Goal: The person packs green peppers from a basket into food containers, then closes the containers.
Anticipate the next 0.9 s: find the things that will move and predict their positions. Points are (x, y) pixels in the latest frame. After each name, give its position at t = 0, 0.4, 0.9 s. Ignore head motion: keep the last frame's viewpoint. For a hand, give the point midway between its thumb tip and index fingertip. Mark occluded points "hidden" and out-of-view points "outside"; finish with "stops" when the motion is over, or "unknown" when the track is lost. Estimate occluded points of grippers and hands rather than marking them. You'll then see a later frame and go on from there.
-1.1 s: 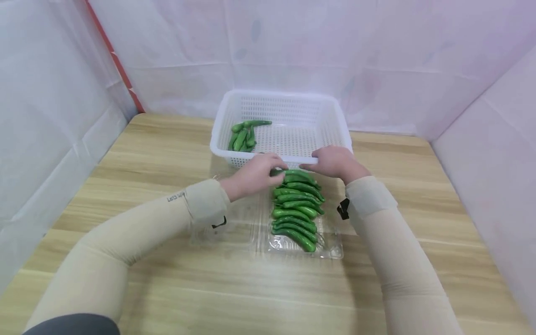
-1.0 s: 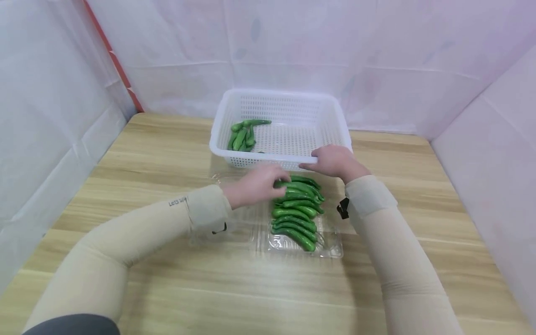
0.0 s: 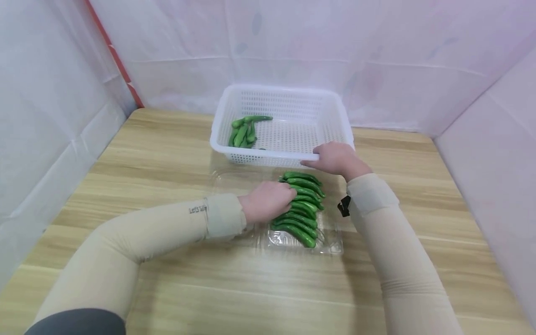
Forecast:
left hand: (297, 206) (296, 186) unknown

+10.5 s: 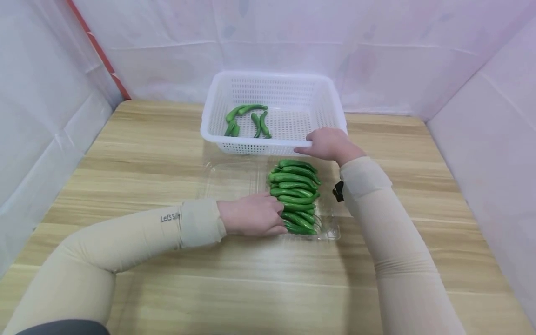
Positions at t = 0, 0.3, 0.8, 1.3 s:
left hand: (288, 233) (292, 237) (279, 163) unknown

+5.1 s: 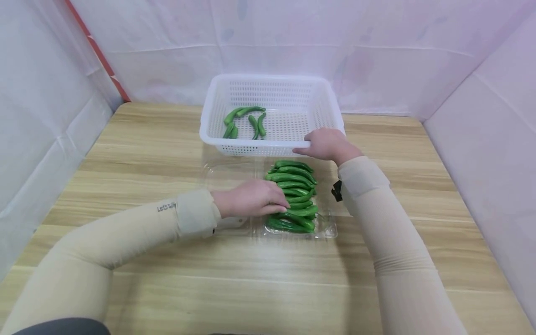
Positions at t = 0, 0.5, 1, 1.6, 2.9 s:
green pepper: hidden (297, 217) (293, 209) stops

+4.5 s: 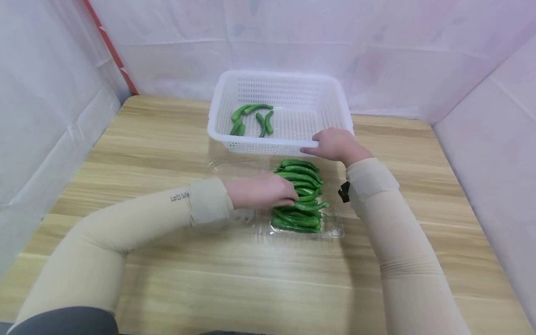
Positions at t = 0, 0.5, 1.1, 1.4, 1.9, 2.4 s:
green pepper: (306, 206) (302, 216) (297, 217) stops
left hand: (303, 206) (299, 216) (293, 217) (291, 215) (297, 191) (257, 133)

